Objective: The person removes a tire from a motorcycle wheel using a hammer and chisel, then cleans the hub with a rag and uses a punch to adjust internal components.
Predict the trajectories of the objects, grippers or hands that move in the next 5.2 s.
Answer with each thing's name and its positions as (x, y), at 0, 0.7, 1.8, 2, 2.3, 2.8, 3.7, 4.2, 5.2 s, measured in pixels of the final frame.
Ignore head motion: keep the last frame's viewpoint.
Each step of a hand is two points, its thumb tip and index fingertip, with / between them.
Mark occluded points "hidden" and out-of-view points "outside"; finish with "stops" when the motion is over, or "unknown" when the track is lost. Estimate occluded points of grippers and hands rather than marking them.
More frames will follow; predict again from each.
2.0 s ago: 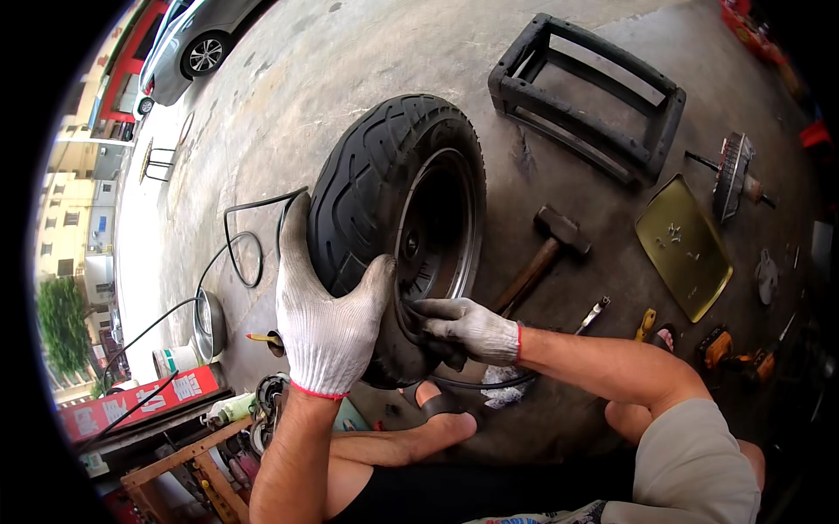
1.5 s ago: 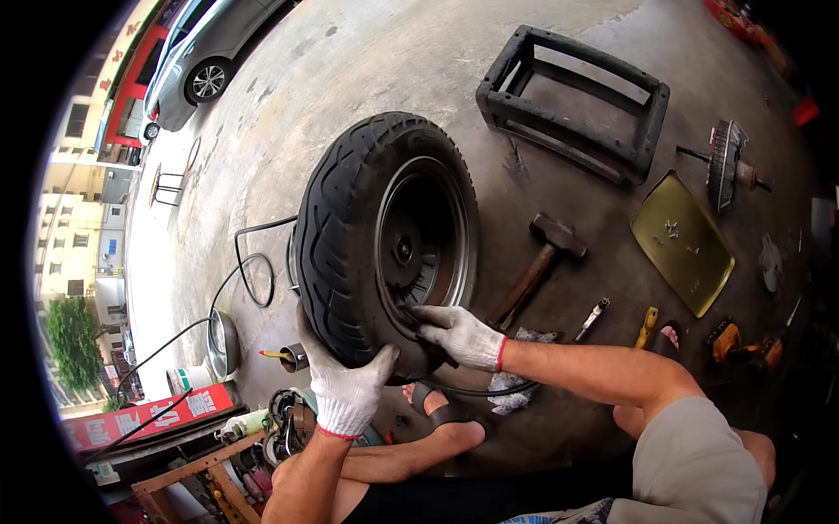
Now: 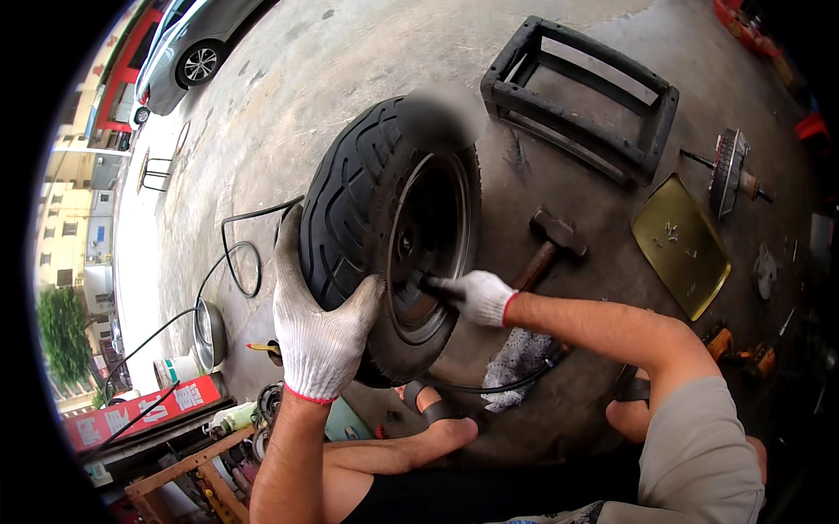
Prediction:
motorcycle wheel with black tire: (389, 241) (387, 245) (399, 236) (401, 242) (396, 239) (398, 226) (394, 230) (394, 228) (399, 222)
small dark wire brush: (437, 288) (427, 337) (447, 282) (422, 331) (461, 240) (441, 284) (448, 279) (430, 321) (419, 297)
right hand: (459, 293)/(427, 276) (423, 335)/(407, 311) (458, 293)/(441, 275) (413, 325)/(393, 304) (491, 244)/(456, 231) (456, 291)/(432, 270) (454, 290)/(439, 273) (434, 330)/(418, 300) (413, 295)/(394, 275)

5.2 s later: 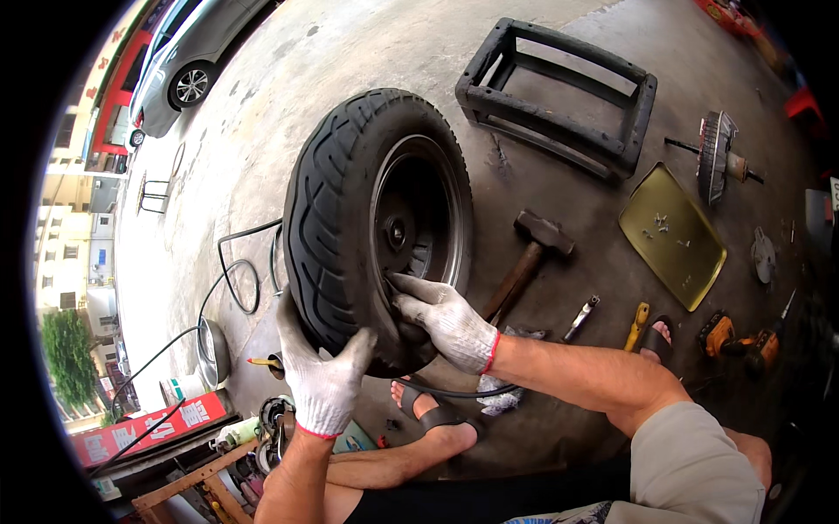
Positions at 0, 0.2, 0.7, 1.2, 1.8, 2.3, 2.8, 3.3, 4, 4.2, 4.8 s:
motorcycle wheel with black tire: (378, 231) (382, 220) (392, 214) (387, 233) (396, 229) (393, 227) (390, 230) (395, 238) (387, 244) (395, 239) (389, 248)
small dark wire brush: (404, 304) (422, 296) (453, 253) (454, 243) (444, 274) (458, 240) (440, 272) (577, 371) hidden hidden hidden
air blow gun with black hose: (581, 317) (581, 317) (581, 317) (581, 317) (581, 317) (581, 317) (581, 317) (581, 317) (575, 323) (598, 336) (590, 381)
left hand: (369, 331)/(297, 281) (349, 299)/(281, 252) (378, 301)/(293, 239) (354, 318)/(286, 250) (368, 311)/(292, 240) (363, 299)/(289, 233) (360, 289)/(290, 229) (365, 257)/(294, 205) (337, 243)/(280, 215) (344, 234)/(285, 206) (365, 236)/(295, 208)
right hand: (397, 302)/(379, 284) (431, 307)/(411, 281) (460, 260)/(443, 241) (474, 254)/(447, 232) (466, 283)/(442, 264) (484, 247)/(454, 228) (451, 280)/(437, 263) (574, 359)/(571, 352) (539, 311)/(537, 302) (542, 286)/(533, 278) (542, 283)/(521, 241)

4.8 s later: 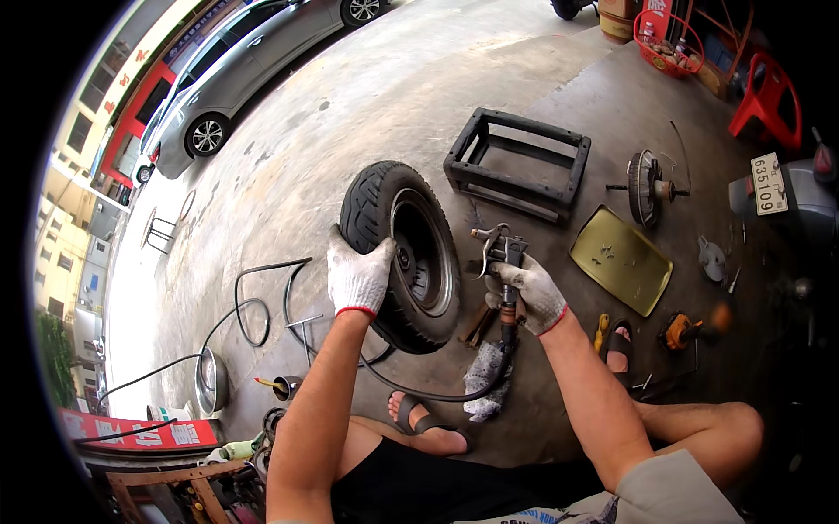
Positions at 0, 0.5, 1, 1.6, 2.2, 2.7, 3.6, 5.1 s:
air blow gun with black hose: (505, 259) (440, 274) (469, 283) (468, 291) (466, 229) (481, 245) (548, 337) (523, 289)
left hand: (387, 242)/(339, 227) (391, 239)/(337, 225) (391, 238)/(336, 226) (387, 237)/(334, 226) (383, 239)/(328, 229) (379, 239)/(328, 229) (388, 254)/(334, 231) (391, 276)/(346, 232)
right hand: (496, 266)/(482, 244) (443, 290)/(439, 278) (463, 296)/(465, 285) (463, 302)/(461, 290) (447, 239)/(443, 223) (459, 256)/(455, 246) (542, 338)/(547, 340) (433, 330)/(420, 311)

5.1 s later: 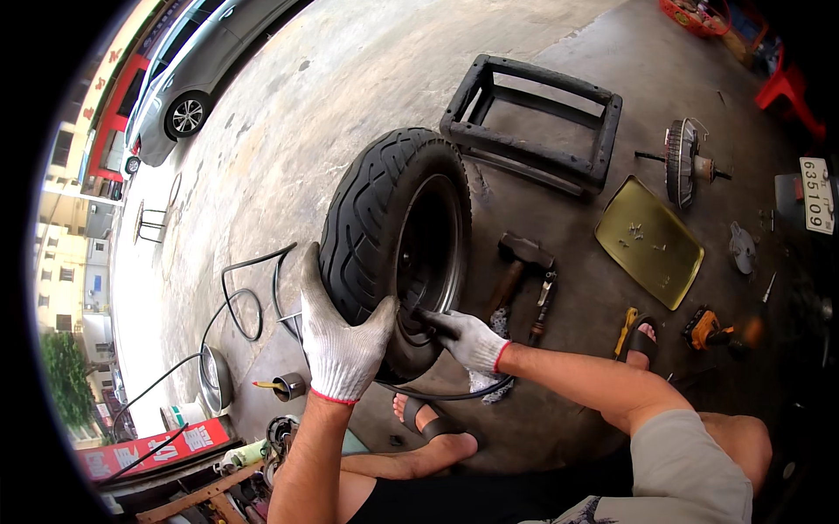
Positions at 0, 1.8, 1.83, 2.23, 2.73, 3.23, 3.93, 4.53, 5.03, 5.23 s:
motorcycle wheel with black tire: (396, 253) (384, 255) (384, 255) (382, 259) (389, 253) (382, 259) (382, 259) (379, 262) (383, 258) (386, 257)
small dark wire brush: (433, 325) (446, 271) (440, 291) (420, 322) (445, 283) (412, 347) (412, 345) (404, 350) (434, 300) (433, 305)
left hand: (378, 299)/(312, 246) (357, 303)/(299, 263) (357, 303)/(299, 263) (359, 307)/(298, 267) (359, 309)/(298, 267) (360, 313)/(299, 270) (355, 315)/(295, 275) (352, 317)/(292, 276) (354, 314)/(296, 272) (361, 306)/(301, 263)
right hand: (437, 335)/(421, 314) (444, 324)/(430, 300) (437, 329)/(422, 305) (446, 319)/(423, 302) (449, 300)/(427, 279) (430, 333)/(410, 312) (419, 341)/(400, 323) (409, 348)/(388, 327) (448, 312)/(421, 293) (450, 304)/(429, 283)

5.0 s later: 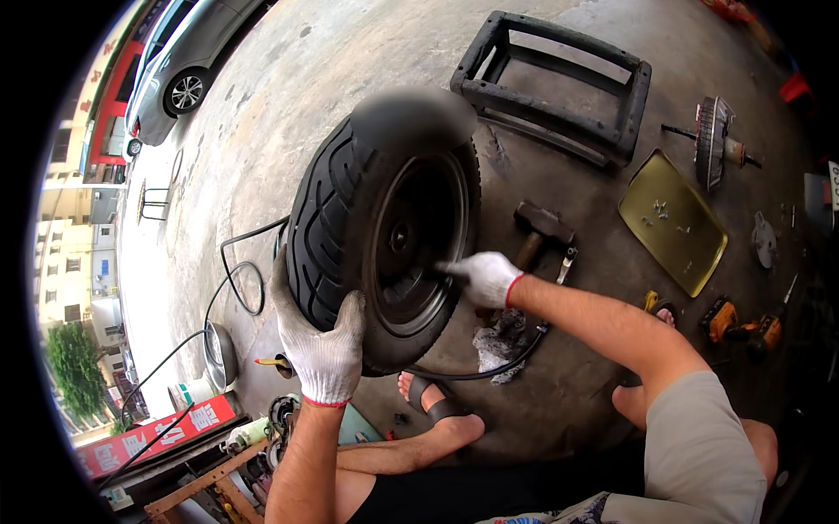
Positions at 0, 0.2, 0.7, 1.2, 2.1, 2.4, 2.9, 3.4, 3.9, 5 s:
motorcycle wheel with black tire: (384, 233) (387, 232) (385, 236) (376, 254) (381, 253) (376, 254) (380, 251) (377, 251) (381, 246) (372, 247)
small dark wire brush: (443, 275) (441, 280) (416, 323) (440, 282) (455, 244) (454, 241) (454, 258) (411, 329) (433, 312) (434, 295)
left hand: (351, 299)/(285, 252) (359, 290)/(289, 243) (386, 340)/(305, 295) (350, 283)/(283, 238) (358, 289)/(287, 239) (356, 288)/(286, 241) (354, 285)/(286, 239) (354, 287)/(284, 241) (386, 360)/(306, 315) (352, 272)/(287, 225)
right hand: (458, 288)/(429, 267) (460, 279)/(437, 256) (417, 324)/(399, 296) (462, 283)/(436, 262) (469, 276)/(444, 256) (469, 269)/(446, 248) (460, 279)/(438, 259) (410, 337)/(392, 315) (441, 315)/(426, 294) (451, 294)/(425, 275)

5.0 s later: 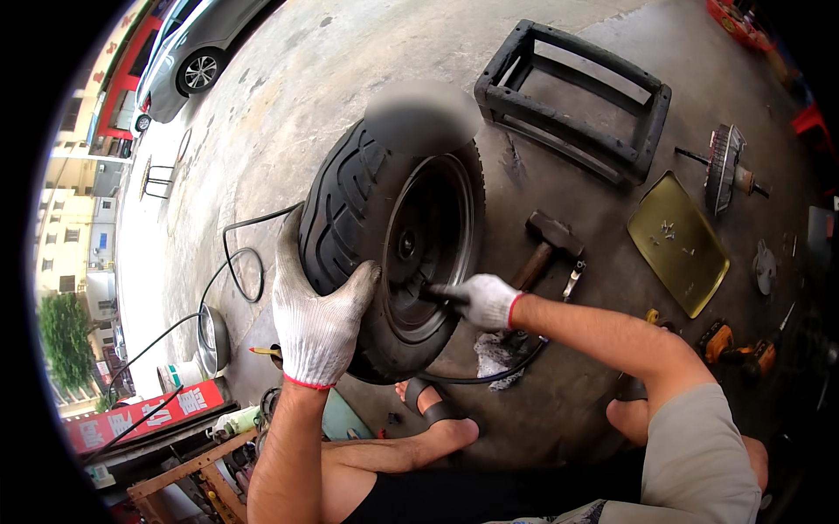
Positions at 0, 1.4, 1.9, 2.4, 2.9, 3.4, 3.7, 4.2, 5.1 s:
small dark wire brush: (442, 296) (463, 249) (433, 307) (462, 229) (447, 283) (451, 196) (458, 306) (596, 334) hidden
air blow gun with black hose: (573, 280) (573, 280) (573, 280) (573, 280) (573, 280) (573, 280) (573, 280) (573, 280) (585, 323)
left hand: (371, 267)/(305, 212) (373, 259)/(305, 205) (405, 360)/(318, 309) (353, 247)/(293, 206) (360, 238)/(305, 199) (355, 235)/(297, 197) (348, 215)/(296, 189) (345, 183)/(293, 182) (346, 170)/(295, 175)
right hand: (459, 297)/(435, 276) (474, 257)/(449, 235) (441, 312)/(425, 288) (486, 253)/(453, 231) (457, 294)/(436, 269) (464, 207)/(442, 196) (467, 326)/(448, 310) (590, 349)/(601, 334) (558, 293)/(536, 262)

